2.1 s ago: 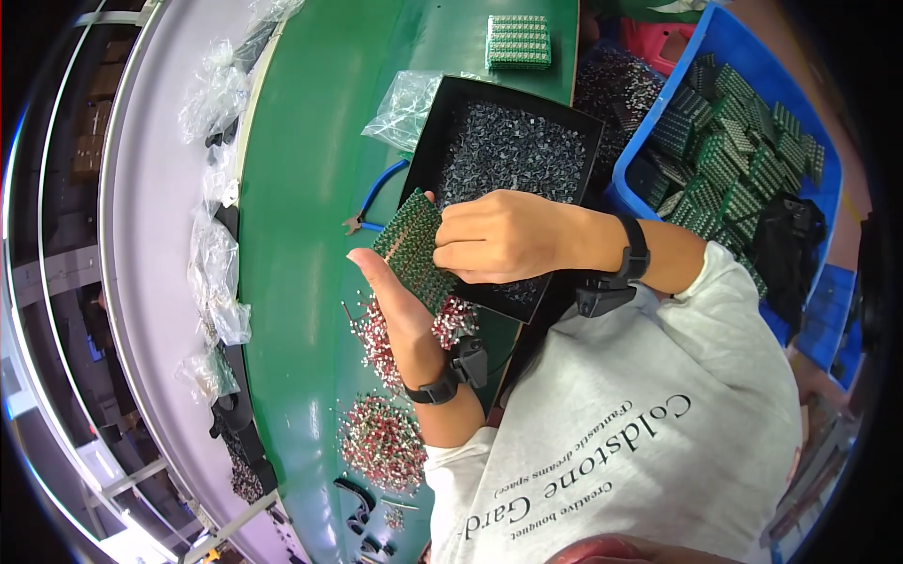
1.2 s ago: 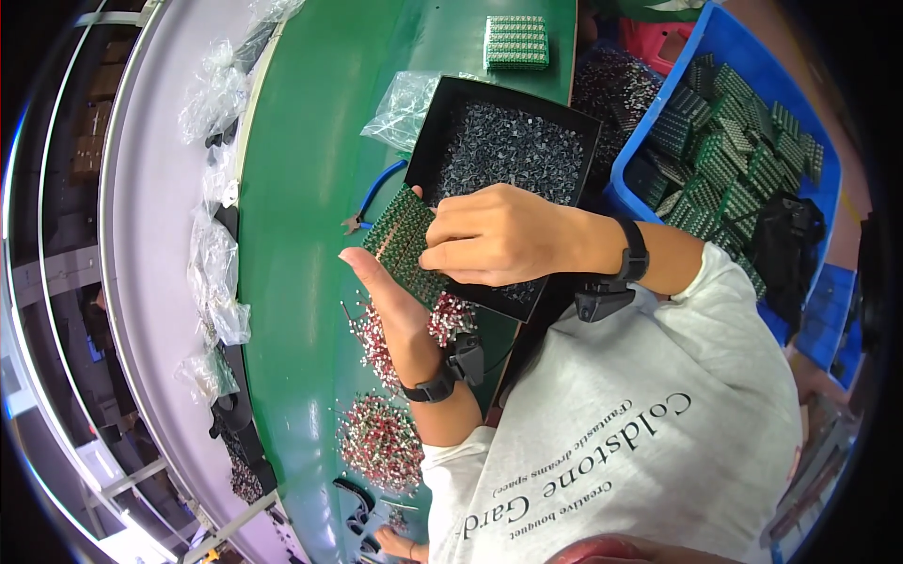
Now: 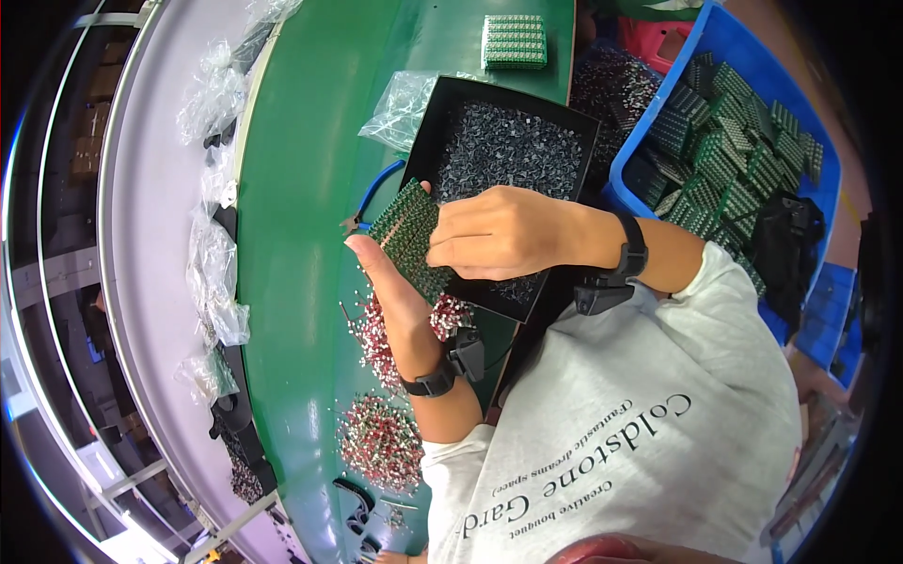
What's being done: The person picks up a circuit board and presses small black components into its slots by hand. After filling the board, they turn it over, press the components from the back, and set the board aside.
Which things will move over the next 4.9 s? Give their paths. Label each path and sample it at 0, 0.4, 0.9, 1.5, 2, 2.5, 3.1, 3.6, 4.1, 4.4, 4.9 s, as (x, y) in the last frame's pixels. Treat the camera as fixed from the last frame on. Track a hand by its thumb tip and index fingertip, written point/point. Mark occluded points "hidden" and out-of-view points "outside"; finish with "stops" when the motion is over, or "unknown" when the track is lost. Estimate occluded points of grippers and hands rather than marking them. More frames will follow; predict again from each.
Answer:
green circuit board: (412, 241) (411, 236) (414, 239) (405, 231) (403, 236) (399, 234) (429, 216) (417, 212) (427, 217) (423, 225) (427, 226)
left hand: (334, 242)/(403, 182) (342, 233)/(386, 180) (349, 228)/(403, 185) (344, 243)/(400, 179) (336, 252)/(387, 180) (319, 262)/(389, 174) (363, 227)/(423, 166) (343, 230)/(403, 160) (350, 224)/(424, 162) (339, 237)/(419, 166) (352, 225)/(420, 167)
right hand: (455, 262)/(437, 257) (452, 269)/(437, 263) (458, 260)/(453, 258) (442, 276)/(438, 265) (455, 256)/(448, 247) (454, 275)/(438, 272) (481, 270)/(467, 262) (476, 252)/(461, 245) (476, 266)/(466, 261) (482, 247)/(472, 243) (475, 264)/(461, 260)

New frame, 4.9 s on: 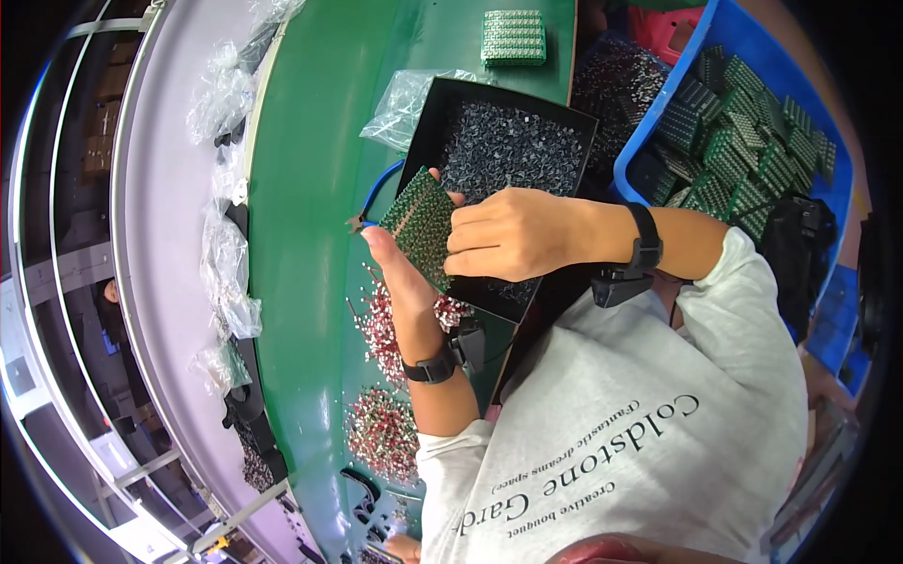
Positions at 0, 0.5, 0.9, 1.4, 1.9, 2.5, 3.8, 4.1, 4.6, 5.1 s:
green circuit board: (422, 230) (428, 225) (412, 224) (424, 221) (425, 220) (420, 219) (404, 218) (396, 223) stops
left hand: (347, 232)/(417, 170) (364, 226)/(431, 167) (345, 233)/(414, 167) (350, 222)/(429, 166) (358, 212)/(438, 166) (347, 222)/(424, 160) (307, 227)/(407, 153) (297, 244)/(374, 157) (315, 240)/(370, 161) (312, 241)/(363, 163)
right hand: (471, 267)/(456, 263) (479, 263)/(463, 257) (475, 251)/(465, 245) (470, 264)/(456, 258) (480, 250)/(479, 244) (474, 249)/(465, 243) (464, 244)/(456, 232) (462, 225)/(456, 211) (465, 250)/(449, 246) (454, 239)/(443, 235)

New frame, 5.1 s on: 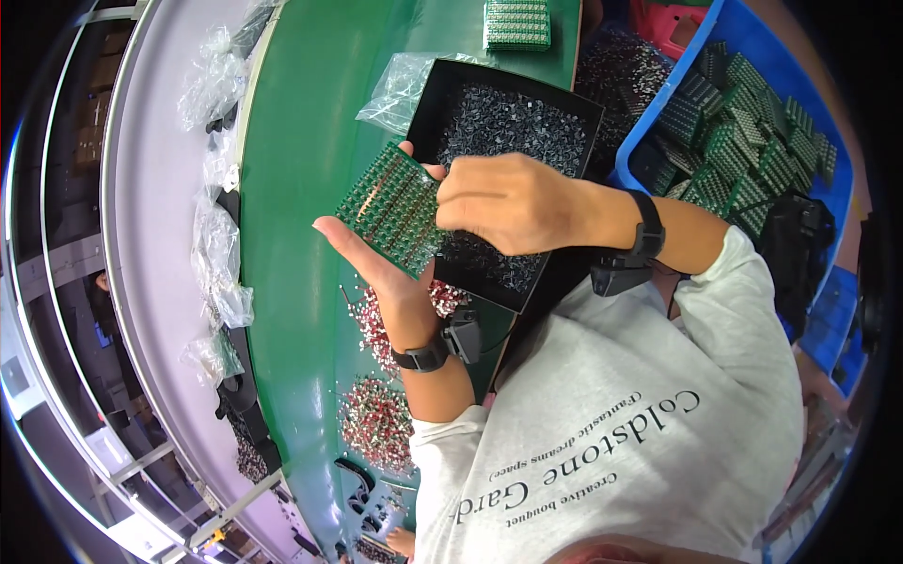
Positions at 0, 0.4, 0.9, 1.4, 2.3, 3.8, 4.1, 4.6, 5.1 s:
green circuit board: (394, 210) (395, 208) (392, 212) (398, 214) (392, 216) (381, 233) (389, 234) (450, 205) (398, 275)
left hand: (305, 227)/(359, 145) (305, 232)/(357, 146) (300, 232)/(368, 146) (304, 227)/(399, 147) (295, 233)/(393, 151) (284, 282)/(375, 167) (286, 282)/(386, 164) (503, 251)/(376, 163) (369, 315)/(382, 290)
right hand: (454, 225)/(444, 221) (457, 233)/(440, 220) (464, 216)/(453, 207) (462, 225)/(452, 218) (474, 215)/(464, 202) (482, 195)/(492, 188) (481, 196)/(450, 175) (500, 202)/(460, 169) (549, 199)/(538, 152)

